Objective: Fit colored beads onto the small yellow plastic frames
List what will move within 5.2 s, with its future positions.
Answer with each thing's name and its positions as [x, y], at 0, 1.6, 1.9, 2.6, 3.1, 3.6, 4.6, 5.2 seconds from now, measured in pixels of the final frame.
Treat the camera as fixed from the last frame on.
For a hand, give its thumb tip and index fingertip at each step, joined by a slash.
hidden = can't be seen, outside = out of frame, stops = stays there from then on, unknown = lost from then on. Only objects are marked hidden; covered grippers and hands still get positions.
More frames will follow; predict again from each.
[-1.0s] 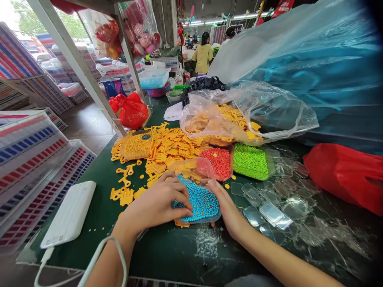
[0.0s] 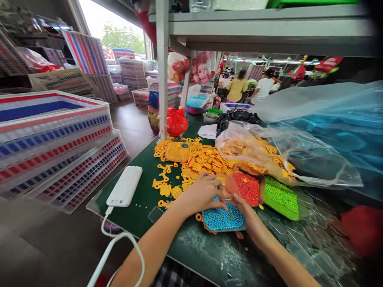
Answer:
clear tray of blue beads: [223, 215] [154, 171] [155, 174] [156, 164] [156, 167] [164, 172] stops
left hand: [227, 212]/[223, 205] [154, 186]/[153, 190] [154, 184]/[153, 188] [155, 175]/[154, 178] [159, 179]/[158, 182] [170, 186]/[169, 189] [221, 219]/[219, 222] [223, 217]/[219, 221]
right hand: [231, 194]/[220, 195] [161, 155]/[161, 163] unknown

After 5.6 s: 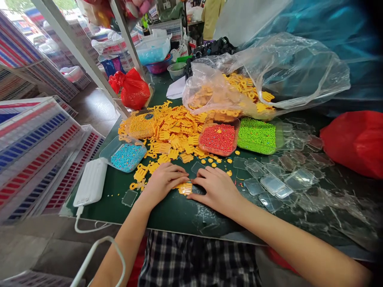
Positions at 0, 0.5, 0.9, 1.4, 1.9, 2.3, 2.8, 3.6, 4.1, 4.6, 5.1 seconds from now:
left hand: [188, 178]/[190, 182] [186, 186]/[182, 185] [127, 148]/[131, 148] [143, 133]/[138, 131] [143, 134]/[140, 131] [175, 144]/[175, 149] [187, 185]/[189, 186] [150, 146]/[152, 148] [134, 134]/[132, 131] [134, 123]/[131, 122] [188, 185]/[188, 186]
right hand: [187, 197]/[193, 186] [187, 197]/[193, 187] [187, 196]/[193, 188] [186, 196]/[192, 188] [186, 195]/[192, 188] [185, 197]/[187, 178] [190, 194]/[190, 190] [192, 190]/[194, 189] [190, 193]/[193, 193] [191, 194]/[190, 189] [192, 194]/[193, 192]

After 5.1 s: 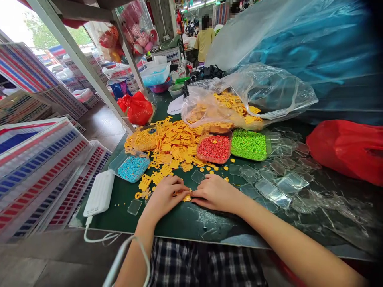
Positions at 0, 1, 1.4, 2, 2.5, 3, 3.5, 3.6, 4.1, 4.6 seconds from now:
small yellow plastic frame with ring: [187, 196] [183, 194] [178, 197] [179, 196] [181, 194] [180, 195] [183, 195] stops
left hand: [189, 191]/[189, 192] [183, 185]/[186, 184] [184, 191]/[189, 192] [184, 191]/[187, 192] [184, 189]/[187, 190] [175, 180]/[179, 180] [181, 187]/[184, 186] [181, 187]/[184, 187] stops
right hand: [193, 200]/[194, 198] [198, 177]/[196, 175] [226, 143]/[224, 143] [223, 151]/[224, 152] [221, 150]/[223, 151] [194, 166]/[198, 168] [187, 194]/[187, 198] [187, 195]/[187, 198] [186, 199]/[186, 202] [186, 200]/[185, 200]

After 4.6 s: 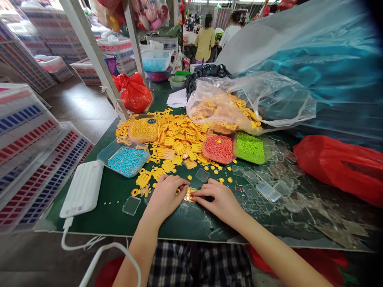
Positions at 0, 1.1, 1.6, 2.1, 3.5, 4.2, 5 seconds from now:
left hand: [185, 186]/[189, 188] [185, 188]/[189, 178] [187, 183]/[189, 179] [187, 181]/[187, 181] [189, 190]/[191, 190] stops
right hand: [191, 199]/[190, 198] [193, 202]/[197, 198] [250, 154]/[240, 158] [253, 160]/[249, 155] [213, 215]/[211, 215] [194, 201]/[192, 202] [193, 202]/[189, 201]

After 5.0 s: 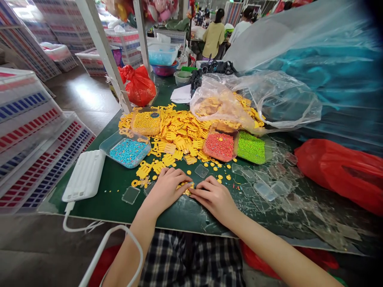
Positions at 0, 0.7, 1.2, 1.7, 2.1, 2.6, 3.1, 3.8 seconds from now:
small clear plastic cover: hidden hidden hidden [245, 167] [192, 176] [189, 181] [191, 184] [188, 187]
left hand: [190, 185]/[190, 184] [192, 180]/[191, 178] [193, 181]/[191, 179] [190, 179]/[191, 180] [186, 177]/[187, 163] [184, 174]/[186, 169] [190, 192]/[190, 177] [185, 193]/[187, 181]
right hand: [191, 196]/[187, 194] [213, 184]/[207, 179] [250, 172]/[250, 173] [240, 168]/[245, 166] [191, 181]/[189, 168] [186, 191]/[189, 178] [194, 192]/[194, 181] [190, 196]/[190, 182]

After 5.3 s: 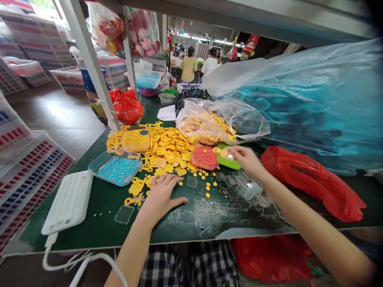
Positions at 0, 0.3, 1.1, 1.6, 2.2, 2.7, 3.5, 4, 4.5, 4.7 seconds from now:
small yellow plastic frame with ring: [224, 153] [228, 120] hidden hidden hidden hidden hidden hidden hidden hidden
small yellow plastic frame with ring: hidden hidden [173, 175] [173, 175] [173, 175] [173, 175] [193, 195] stops
left hand: [186, 199]/[184, 181] [176, 188]/[177, 183] [183, 193]/[186, 191] [161, 177]/[161, 171] [165, 180]/[165, 179] [176, 190]/[172, 175] [175, 181]/[174, 182] [168, 180]/[167, 179] [180, 187]/[181, 181] [181, 187]/[178, 174]
right hand: [225, 148]/[227, 157] [225, 115]/[227, 125] [212, 180]/[208, 180] [199, 191]/[194, 186] [199, 190]/[196, 187] [204, 183]/[201, 180] [195, 207]/[189, 189] [192, 209]/[189, 198] [192, 202]/[192, 197] [193, 203]/[191, 192]

